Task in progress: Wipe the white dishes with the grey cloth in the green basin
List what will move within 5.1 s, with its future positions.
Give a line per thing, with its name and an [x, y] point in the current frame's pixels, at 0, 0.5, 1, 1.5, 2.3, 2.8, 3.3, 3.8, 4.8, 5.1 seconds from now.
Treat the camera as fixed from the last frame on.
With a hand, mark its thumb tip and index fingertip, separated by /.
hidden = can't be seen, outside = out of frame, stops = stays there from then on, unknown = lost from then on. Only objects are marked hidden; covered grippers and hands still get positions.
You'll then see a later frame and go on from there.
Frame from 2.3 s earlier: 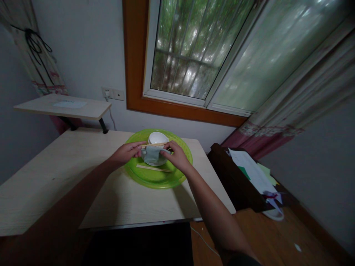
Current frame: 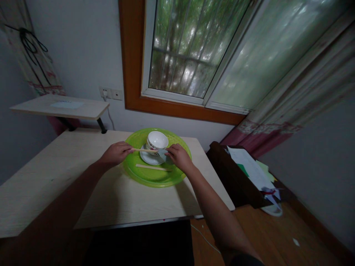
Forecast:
grey cloth: [163, 154] [149, 156] [161, 155] [148, 158] [162, 158] [157, 162] [171, 151] [170, 147] [152, 162] [160, 155]
pair of wooden chopsticks: [147, 150] [158, 153] [148, 150] [155, 153] [152, 156] [150, 155] [153, 150] [157, 158] [151, 156] [153, 154]
left hand: [134, 150]/[134, 152] [142, 154]/[142, 154] [137, 151]/[135, 154] [142, 155]/[143, 157] [142, 156]/[140, 159] [144, 157]/[142, 160] [142, 153]/[141, 157] [145, 159]/[142, 162] [145, 159]/[142, 162] [143, 155]/[142, 158]
right hand: [166, 154]/[164, 151] [153, 156]/[152, 153] [165, 154]/[164, 151] [152, 157]/[151, 153] [165, 158]/[164, 156] [158, 158]/[157, 156] [176, 147]/[174, 147] [174, 145]/[173, 143] [152, 160]/[152, 156] [164, 154]/[163, 151]

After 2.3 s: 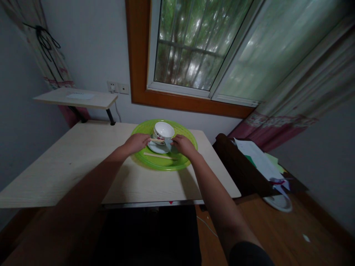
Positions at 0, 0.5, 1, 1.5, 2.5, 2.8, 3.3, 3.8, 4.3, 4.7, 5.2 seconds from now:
grey cloth: [169, 143] [164, 147] [178, 137] [177, 132] [159, 147] [167, 141] [159, 143] [167, 139] [169, 138] [170, 138] [187, 132]
right hand: [172, 143]/[171, 142] [165, 143]/[164, 142] [182, 133]/[181, 133] [180, 130]/[180, 128] [160, 145]/[159, 141] [171, 140]/[170, 137] [163, 143]/[161, 140] [172, 138]/[171, 136] [170, 138]/[170, 136] [172, 138]/[172, 136] [186, 130]/[188, 129]

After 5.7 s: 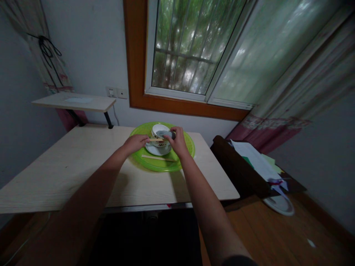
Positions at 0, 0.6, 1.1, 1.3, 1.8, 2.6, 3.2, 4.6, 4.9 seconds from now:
grey cloth: [166, 134] [164, 135] [175, 134] [171, 133] [160, 145] [155, 147] [162, 143] [164, 140] [158, 143]
pair of wooden chopsticks: [158, 140] [157, 138] [160, 141] [160, 141] [155, 143] [156, 142] [156, 141] [157, 139] [165, 143]
right hand: [167, 135]/[171, 131] [167, 138]/[167, 130] [176, 130]/[179, 127] [176, 130]/[180, 127] [160, 142]/[159, 142] [156, 147]/[154, 143] [162, 145]/[161, 141] [164, 142]/[163, 135] [158, 145]/[156, 138]

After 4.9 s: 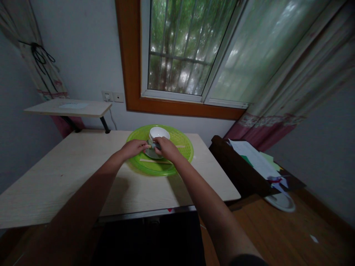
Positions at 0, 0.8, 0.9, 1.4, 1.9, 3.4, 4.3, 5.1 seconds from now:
grey cloth: [155, 146] [160, 143] [160, 143] [158, 144] [154, 145] [164, 143] [166, 153] [165, 154]
pair of wooden chopsticks: [163, 146] [153, 140] [153, 140] [153, 144] hidden [159, 135] [158, 145] [158, 145]
left hand: [149, 146]/[145, 151] [139, 136]/[138, 140] [139, 137]/[139, 140] [145, 143]/[144, 146] [148, 146]/[146, 149] [146, 143]/[147, 144] [150, 145]/[149, 144] [148, 144]/[150, 140]
right hand: [156, 149]/[154, 141] [161, 145]/[159, 136] [162, 145]/[160, 136] [159, 148]/[155, 138] [155, 149]/[151, 141] [162, 141]/[162, 134] [160, 141]/[160, 144] [159, 144]/[159, 146]

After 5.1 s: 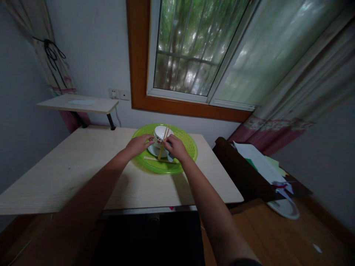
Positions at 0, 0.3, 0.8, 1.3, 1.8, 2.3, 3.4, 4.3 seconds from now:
grey cloth: [169, 153] [168, 154] [167, 154] [165, 143] [163, 142] [165, 138] [161, 145] [161, 143]
pair of wooden chopsticks: [163, 143] [160, 145] [159, 147] [158, 139] [157, 137] [159, 138] [160, 139] [161, 141]
left hand: [154, 142]/[155, 138] [155, 142]/[157, 132] [162, 134]/[162, 136] [154, 131]/[152, 132] [152, 130]/[150, 132] [151, 130]/[149, 132] [157, 135]/[154, 136] [157, 138]/[156, 138]
right hand: [164, 142]/[164, 145] [161, 145]/[160, 145] [160, 146]/[159, 145] [169, 136]/[171, 135] [160, 148]/[163, 137] [167, 142]/[165, 135] [165, 141]/[161, 142] [163, 143]/[161, 142]

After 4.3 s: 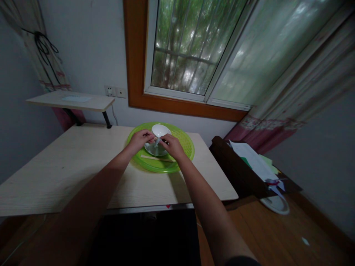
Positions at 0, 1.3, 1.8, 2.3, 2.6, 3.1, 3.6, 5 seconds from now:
left hand: [154, 136]/[152, 137] [144, 129]/[142, 131] [158, 140]/[155, 142] [144, 130]/[142, 131] [156, 139]/[153, 140] [148, 132]/[146, 133] [153, 137]/[151, 138] [155, 139]/[153, 140]

